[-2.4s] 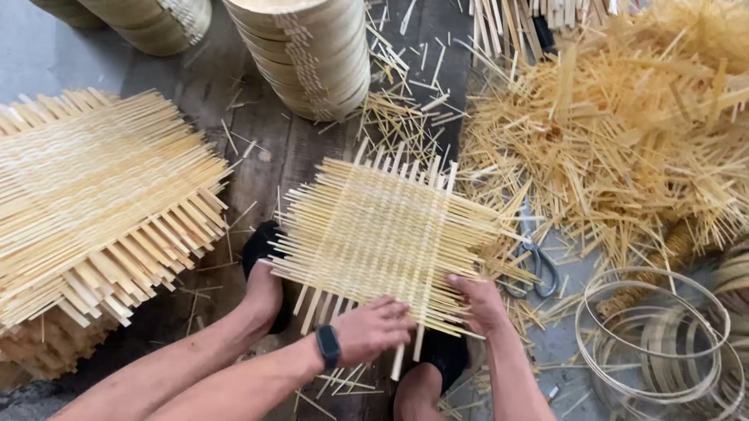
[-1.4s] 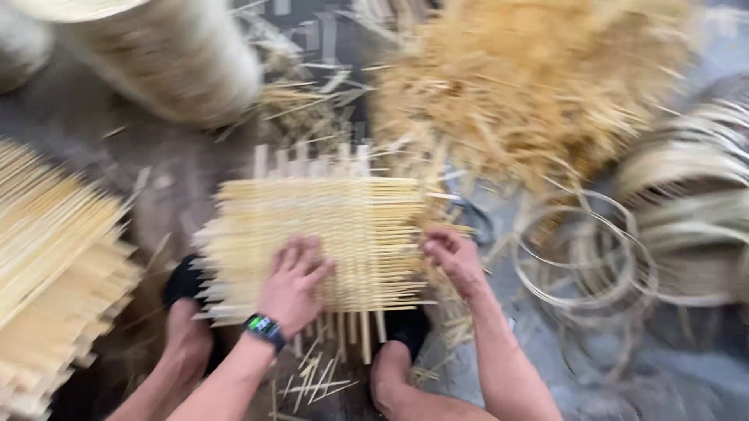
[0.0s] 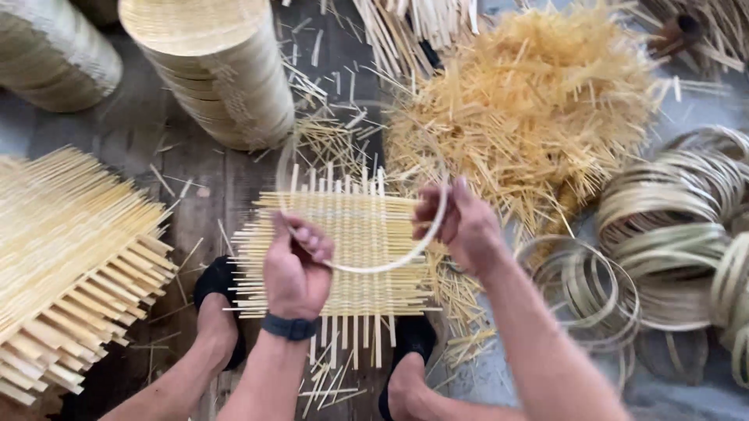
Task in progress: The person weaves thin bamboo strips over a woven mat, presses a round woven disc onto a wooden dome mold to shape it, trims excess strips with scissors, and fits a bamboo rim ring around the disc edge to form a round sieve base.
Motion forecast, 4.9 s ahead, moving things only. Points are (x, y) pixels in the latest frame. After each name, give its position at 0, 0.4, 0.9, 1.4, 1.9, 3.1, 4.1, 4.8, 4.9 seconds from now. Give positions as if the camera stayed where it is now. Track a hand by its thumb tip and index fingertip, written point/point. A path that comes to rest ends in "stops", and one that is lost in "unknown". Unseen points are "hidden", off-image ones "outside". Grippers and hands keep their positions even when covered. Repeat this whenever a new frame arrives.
woven bamboo mat: (345, 251) (345, 251) (345, 251) (345, 251) (345, 251) (327, 250) (337, 255) (338, 275) (337, 273)
bamboo rim ring: (363, 187) (365, 255) (336, 242) (331, 265) (333, 265) (332, 261) (338, 262) (338, 277) (337, 273)
left hand: (268, 216)/(293, 223) (293, 205)/(296, 228) (274, 226)/(274, 230) (278, 260)/(276, 251) (283, 264)/(278, 257) (312, 224)/(308, 216) (330, 221)/(330, 222) stops
right hand: (459, 180)/(429, 195) (437, 200)/(440, 233) (392, 235)/(391, 228) (382, 255)/(387, 248) (382, 255)/(386, 248) (317, 306)/(330, 246) (349, 225)/(347, 211) (361, 221)/(360, 235) (362, 226)/(367, 248)

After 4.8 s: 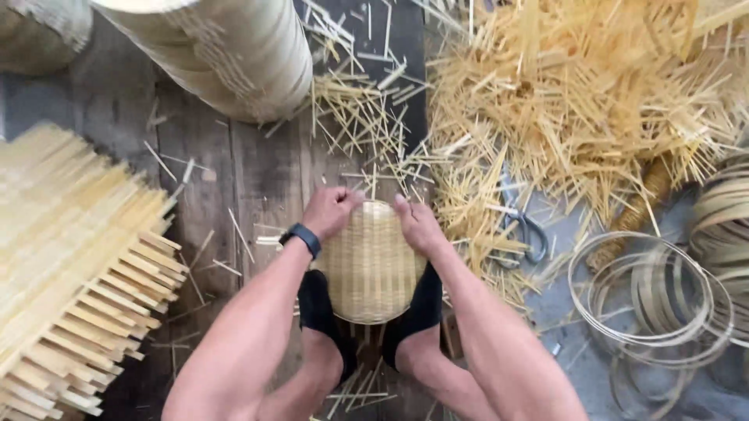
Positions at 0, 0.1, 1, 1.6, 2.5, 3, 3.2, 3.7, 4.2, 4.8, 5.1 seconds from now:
woven bamboo mat: (371, 260) (370, 255) (372, 253) (365, 238) (366, 247) (377, 249) (379, 250) (387, 260) (387, 267) (387, 272) (391, 273)
bamboo rim ring: (371, 262) (370, 257) (374, 259) hidden hidden hidden hidden hidden hidden (387, 275) (390, 275)
round wooden mold: hidden hidden hidden (367, 235) (368, 247) (379, 249) (383, 250) (390, 260) (392, 269) stops
metal scissors: (515, 222) (515, 222) (515, 222) (508, 208) (478, 283) (454, 244) (451, 243) (462, 243) (451, 240) (456, 252) (445, 244)
left hand: (362, 189)/(357, 197) (364, 195)/(362, 199) (378, 227)/(358, 205) (350, 304)/(356, 286) (402, 264)/(369, 218) (410, 269)/(383, 222) (409, 272)/(383, 223) (404, 291)/(403, 236) (389, 308)/(415, 253) (402, 300)/(400, 242) (397, 301)/(413, 248)
right hand: (400, 193)/(398, 206) (400, 196)/(405, 219) (597, 262)/(601, 271) (505, 242)/(529, 220) (470, 300)/(493, 285) (455, 265)/(477, 242) (470, 260)/(475, 251) (476, 252)/(487, 243) (458, 260)/(480, 245) (468, 266)/(475, 252) (456, 260)/(471, 247)

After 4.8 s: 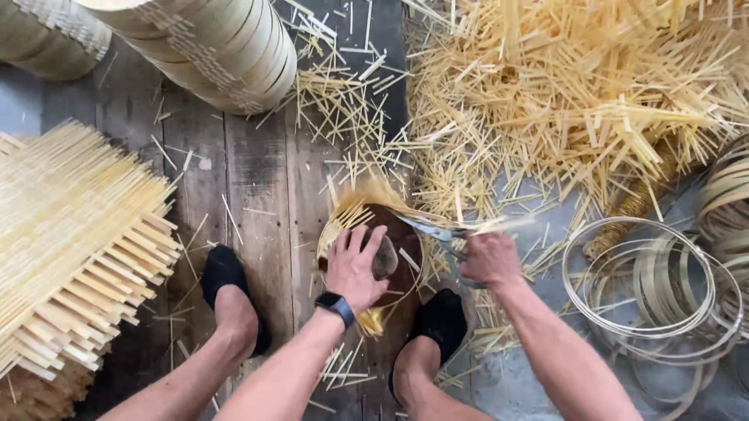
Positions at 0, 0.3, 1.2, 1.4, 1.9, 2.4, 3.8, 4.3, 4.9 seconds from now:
woven bamboo mat: (370, 251) (374, 253) (364, 245) (361, 248) (361, 245) (358, 248) (354, 247) (357, 254) (353, 255)
bamboo rim ring: (370, 255) (374, 255) (364, 246) (361, 250) (361, 246) (358, 249) (355, 247) (357, 254) (353, 255)
round wooden mold: (373, 254) (376, 254) (367, 247) (363, 251) (362, 247) (358, 249) (356, 248) (358, 254) (354, 255)
metal scissors: (447, 236) (437, 229) (426, 222) (440, 237) (433, 221) (427, 221) (431, 224) (427, 222) (432, 218)
fringe of woven bamboo offcuts: hidden hidden (406, 213) (411, 223) (428, 230) (432, 233) (463, 220) (458, 219) (443, 203)
left hand: (386, 280)/(381, 223) (382, 281)/(396, 229) (385, 265)/(361, 216) (384, 272)/(367, 221) (378, 278)/(381, 232) (385, 267)/(331, 215) (377, 274)/(362, 219) (373, 285)/(380, 225) (352, 290)/(381, 240)
right hand: (460, 250)/(469, 238) (449, 245)/(464, 231) (446, 245)/(456, 212) (464, 248)/(466, 238) (451, 236)/(456, 226) (456, 235)/(461, 207) (459, 244)/(459, 223) (453, 234)/(447, 216) (454, 231)/(453, 218)

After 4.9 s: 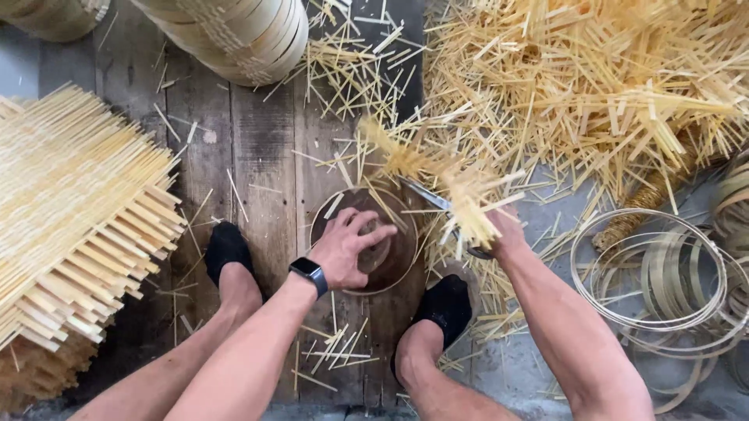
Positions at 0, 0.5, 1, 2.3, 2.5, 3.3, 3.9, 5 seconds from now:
woven bamboo mat: (364, 241) (363, 245) (382, 249) (375, 250) (376, 258) (368, 224) (388, 229) (379, 209)
bamboo rim ring: (364, 241) (363, 245) (382, 250) (374, 250) (376, 258) (376, 229) (391, 232) (379, 209)
round wooden mold: (365, 241) (365, 247) (382, 251) (374, 250) (375, 256) (383, 238) (404, 244) (494, 244)
metal scissors: (447, 207) (480, 196) (512, 185) (502, 186) stops
left hand: (362, 276)/(393, 227) (352, 283)/(395, 243) (371, 205)/(356, 183) (332, 236)/(321, 233) (330, 245)/(319, 242) (341, 266)/(339, 256) (363, 230)/(369, 209) (323, 251)/(341, 246)
right hand: (467, 222)/(466, 208) (479, 196)/(480, 194) (494, 224)/(511, 205) (422, 255)/(424, 254) (426, 255)/(428, 253) (402, 253)/(432, 211) (407, 256)/(430, 223) (519, 264)/(522, 227)

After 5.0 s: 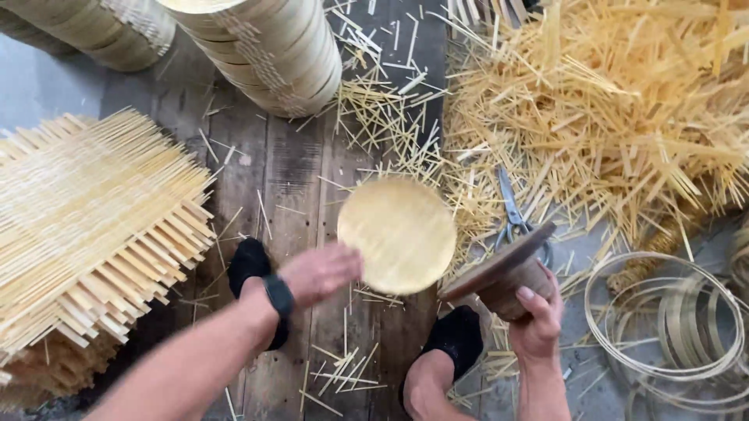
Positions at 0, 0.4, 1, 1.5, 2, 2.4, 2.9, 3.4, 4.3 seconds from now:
woven bamboo mat: (397, 234) outside outside outside hidden hidden hidden hidden hidden
bamboo rim ring: (397, 234) outside outside outside hidden hidden hidden hidden hidden
round wooden mold: (506, 272) (508, 272) (470, 268) (383, 252) (383, 240) (383, 240) (383, 240) hidden hidden
woven bamboo mat: (82, 210) (82, 210) (82, 210) (82, 210) (7, 214) outside (185, 215) (374, 239) (386, 237)
left hand: (341, 270)/(359, 266) outside (310, 104)/(312, 72) (293, 218)/(291, 216) (184, 228)/(208, 211) (220, 227)/(241, 213) (300, 279)/(318, 269) (385, 330)/(391, 299) (377, 309)/(408, 255)
right hand: (529, 293)/(532, 259) (534, 290)/(539, 261) (501, 291)/(494, 256) (432, 260)/(428, 261) (447, 271)/(437, 271) (447, 271)/(437, 271) (462, 256)/(440, 255) (445, 264)/(444, 250) (595, 314)/(619, 295)

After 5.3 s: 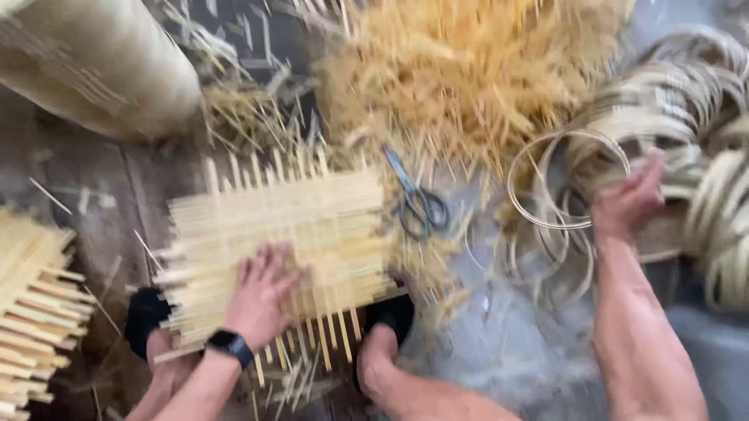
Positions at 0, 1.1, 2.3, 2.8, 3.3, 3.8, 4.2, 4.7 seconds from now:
woven bamboo mat: (279, 251) (251, 258) stops
bamboo rim ring: (570, 179) (269, 356) (231, 242) (224, 232) (237, 250) (260, 254) (267, 257) (272, 256)
left hand: (296, 321)/(310, 261) (278, 245)/(283, 274) (155, 227)/(189, 234) (165, 225)/(181, 250) (170, 240)/(189, 226) (220, 259)/(208, 255) (226, 261)/(216, 261) (229, 260)/(223, 260)
right hand: (640, 178)/(651, 152) (299, 263)/(287, 251) (359, 187)/(334, 204) (360, 197)/(331, 210) (338, 211)/(334, 206) (332, 226)/(335, 212) (329, 229)/(334, 221) (334, 232)/(342, 223)

